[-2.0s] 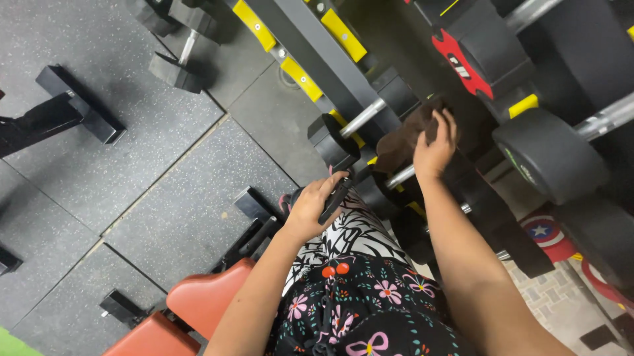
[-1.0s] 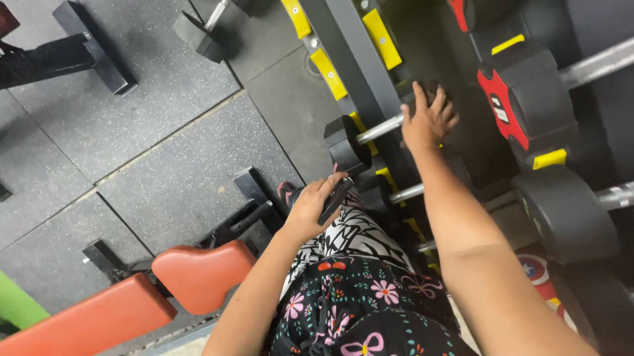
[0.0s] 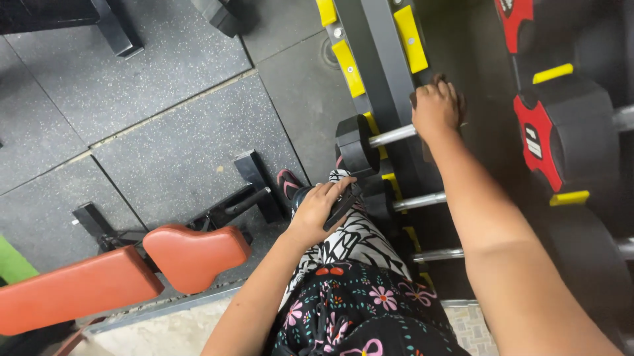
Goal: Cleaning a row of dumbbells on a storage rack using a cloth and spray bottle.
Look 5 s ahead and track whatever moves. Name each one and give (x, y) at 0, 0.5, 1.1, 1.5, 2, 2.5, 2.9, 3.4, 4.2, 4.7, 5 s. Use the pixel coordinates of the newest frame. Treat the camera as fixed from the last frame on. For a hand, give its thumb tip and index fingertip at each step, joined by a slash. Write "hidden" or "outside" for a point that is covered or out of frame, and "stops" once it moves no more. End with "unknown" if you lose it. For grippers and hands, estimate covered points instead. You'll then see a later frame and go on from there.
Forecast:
brown cloth: (441, 94) (438, 85) (436, 169) (421, 149) (289, 203) (185, 254) (169, 249) (212, 174) (392, 61) (371, 19) outside
slim black handheld device: (342, 206) (346, 201) (349, 215) (324, 227) (243, 239) (150, 258) (123, 263) (132, 207) (232, 81) (263, 54) (268, 56)
left hand: (344, 217)/(352, 177) (349, 210)/(359, 173) (351, 226)/(369, 191) (327, 238)/(340, 202) (259, 247)/(249, 215) (170, 262)/(149, 232) (139, 267)/(116, 237) (151, 208)/(125, 179) (255, 87)/(241, 45) (280, 60)/(272, 24) (284, 60)/(273, 27)
right hand: (414, 106)/(418, 94) (409, 100)/(423, 87) (434, 181)/(443, 157) (414, 153)/(439, 140) (302, 205)/(298, 185) (204, 259)/(194, 238) (189, 249)/(198, 207) (213, 175)/(218, 163) (368, 97)/(389, 71) (344, 49)/(355, 19) outside

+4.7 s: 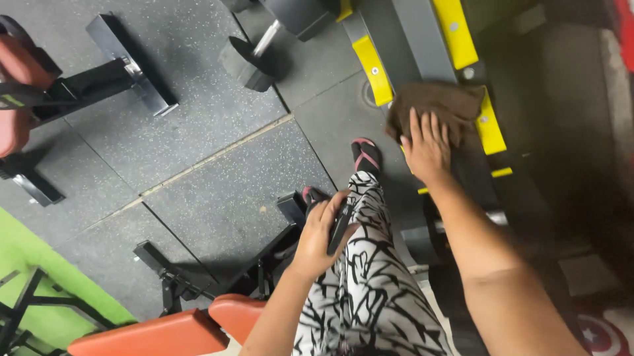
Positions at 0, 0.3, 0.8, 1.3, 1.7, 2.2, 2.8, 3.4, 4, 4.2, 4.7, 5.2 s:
brown cloth: (434, 109) (384, 30) (423, 72) (402, 179) (290, 266) (384, 189) (472, 77) (440, 96) (389, 82) (378, 111) (410, 146) (364, 99)
slim black handheld device: (340, 225) (340, 212) (348, 221) (310, 282) (278, 280) (302, 256) (324, 168) (321, 148) (304, 178) (301, 191) (280, 240) (285, 237)
left hand: (358, 227)/(346, 191) (356, 211)/(342, 177) (363, 221)/(354, 184) (321, 289)/(326, 257) (277, 292)/(277, 266) (306, 266)/(316, 233) (326, 177)/(331, 132) (326, 160)/(327, 106) (310, 188)/(308, 144) (308, 199)/(307, 157) (286, 246)/(287, 212) (290, 243)/(290, 208)
right hand: (403, 139)/(415, 109) (366, 45)/(376, 8) (402, 112)/(412, 70) (412, 193)/(415, 177) (306, 272)/(303, 257) (402, 198)/(405, 193) (456, 100)/(475, 80) (428, 121)/(425, 106) (371, 113)/(372, 105) (387, 139)/(386, 134) (410, 180)/(403, 169) (377, 103)/(387, 91)

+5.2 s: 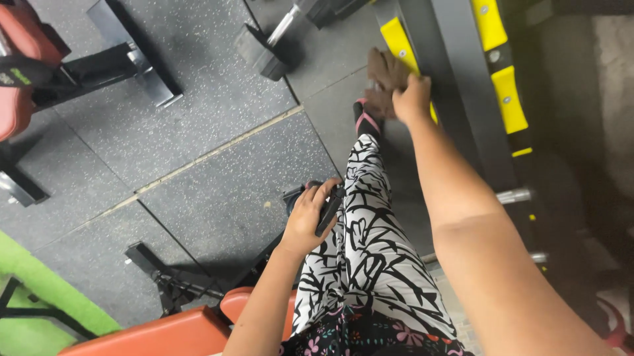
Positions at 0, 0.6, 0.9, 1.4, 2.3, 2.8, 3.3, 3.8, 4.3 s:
brown cloth: (386, 84) (422, 160) (371, 135) (281, 216) (173, 183) (148, 134) (80, 153) (51, 179) (9, 159)
slim black handheld device: (330, 210) (348, 197) (330, 219) (239, 285) (109, 285) (55, 267) outside outside outside
left hand: (333, 217)/(335, 180) (352, 205)/(356, 167) (335, 247)/(343, 212) (233, 338)/(205, 329) (67, 349)/outside outside outside outside outside
right hand: (400, 88)/(410, 76) (443, 169)/(436, 158) (388, 191)/(378, 175) (249, 307)/(229, 290) (121, 279)/(79, 241) (44, 219)/(24, 192) outside outside outside

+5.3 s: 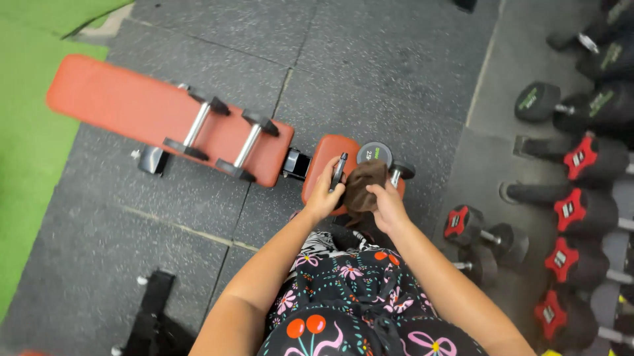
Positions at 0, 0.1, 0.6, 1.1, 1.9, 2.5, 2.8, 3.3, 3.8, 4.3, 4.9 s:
brown cloth: (365, 186) (362, 183) (356, 182) (359, 183) (352, 174) stops
slim black handheld device: (338, 172) (336, 168) (339, 178) (333, 179) (325, 180) stops
left hand: (342, 185)/(341, 158) (340, 178)/(340, 151) (335, 187)/(339, 161) (362, 196)/(377, 156) (441, 320)/(474, 294) outside/(474, 355) (475, 352)/(478, 337) (505, 318)/(504, 306) (529, 300)/(523, 288) (554, 308)/(539, 289) (600, 310)/(560, 293)
right hand: (370, 188)/(370, 173) (366, 180)/(368, 164) (362, 201)/(371, 194) (364, 208)/(365, 202) (439, 334)/(437, 320) outside outside outside outside outside (584, 315)/(575, 320)

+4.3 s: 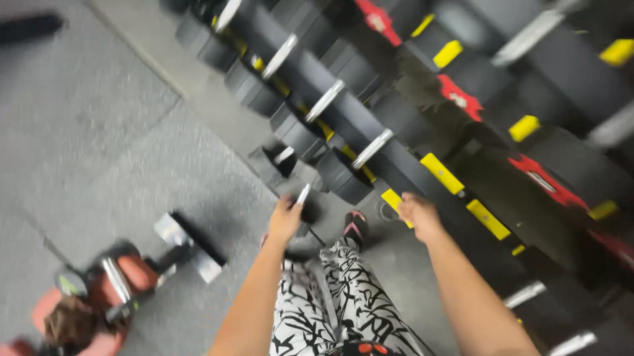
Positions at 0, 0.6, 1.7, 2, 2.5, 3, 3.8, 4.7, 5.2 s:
large black dumbbell with red ends: (372, 149) (371, 143) (379, 151) (376, 149) (377, 150) (379, 150) (386, 156) (397, 165) (398, 170)
left hand: (300, 204)/(287, 196) (336, 151)/(320, 162) (349, 163)/(329, 174) (346, 160)/(327, 169) (345, 157)/(323, 168) (347, 159)/(319, 170) (358, 173)/(326, 180) (378, 193)/(342, 197) (383, 201)/(344, 207)
right hand: (404, 203)/(403, 196) (365, 142)/(375, 146) (376, 143)/(379, 150) (372, 139)/(376, 146) (373, 140)/(376, 144) (376, 137)/(381, 146) (382, 145)/(389, 155) (394, 156)/(401, 166) (394, 158)/(401, 168)

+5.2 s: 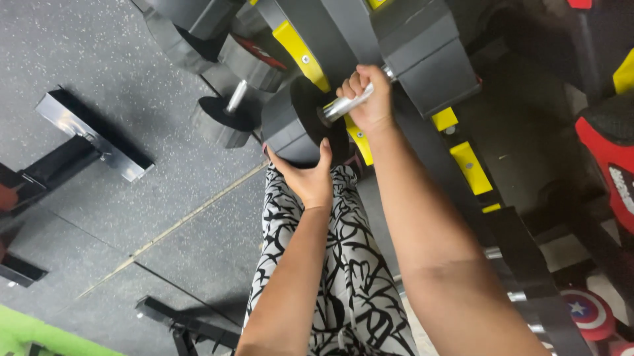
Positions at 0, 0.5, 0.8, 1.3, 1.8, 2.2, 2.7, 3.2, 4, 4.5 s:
large black dumbbell with red ends: (358, 95) (360, 93) (363, 96) (364, 101) (380, 128) (388, 139) (389, 134) (389, 141) (396, 139) (394, 136)
left hand: (326, 142)/(266, 141) (286, 97)/(261, 102) (308, 92)/(294, 110) (307, 106)/(274, 114) (339, 154)/(285, 147) (360, 175)/(301, 169) (338, 147)/(300, 146) (318, 153)/(311, 144) stops
right hand: (362, 66)/(370, 86) (371, 64)/(371, 68) (377, 53)/(374, 75) (373, 67)/(379, 85) (390, 97)/(393, 113) (400, 110)/(402, 125) (394, 106)/(392, 110) (401, 114)/(396, 126) (406, 111)/(398, 125) (401, 107)/(396, 120)

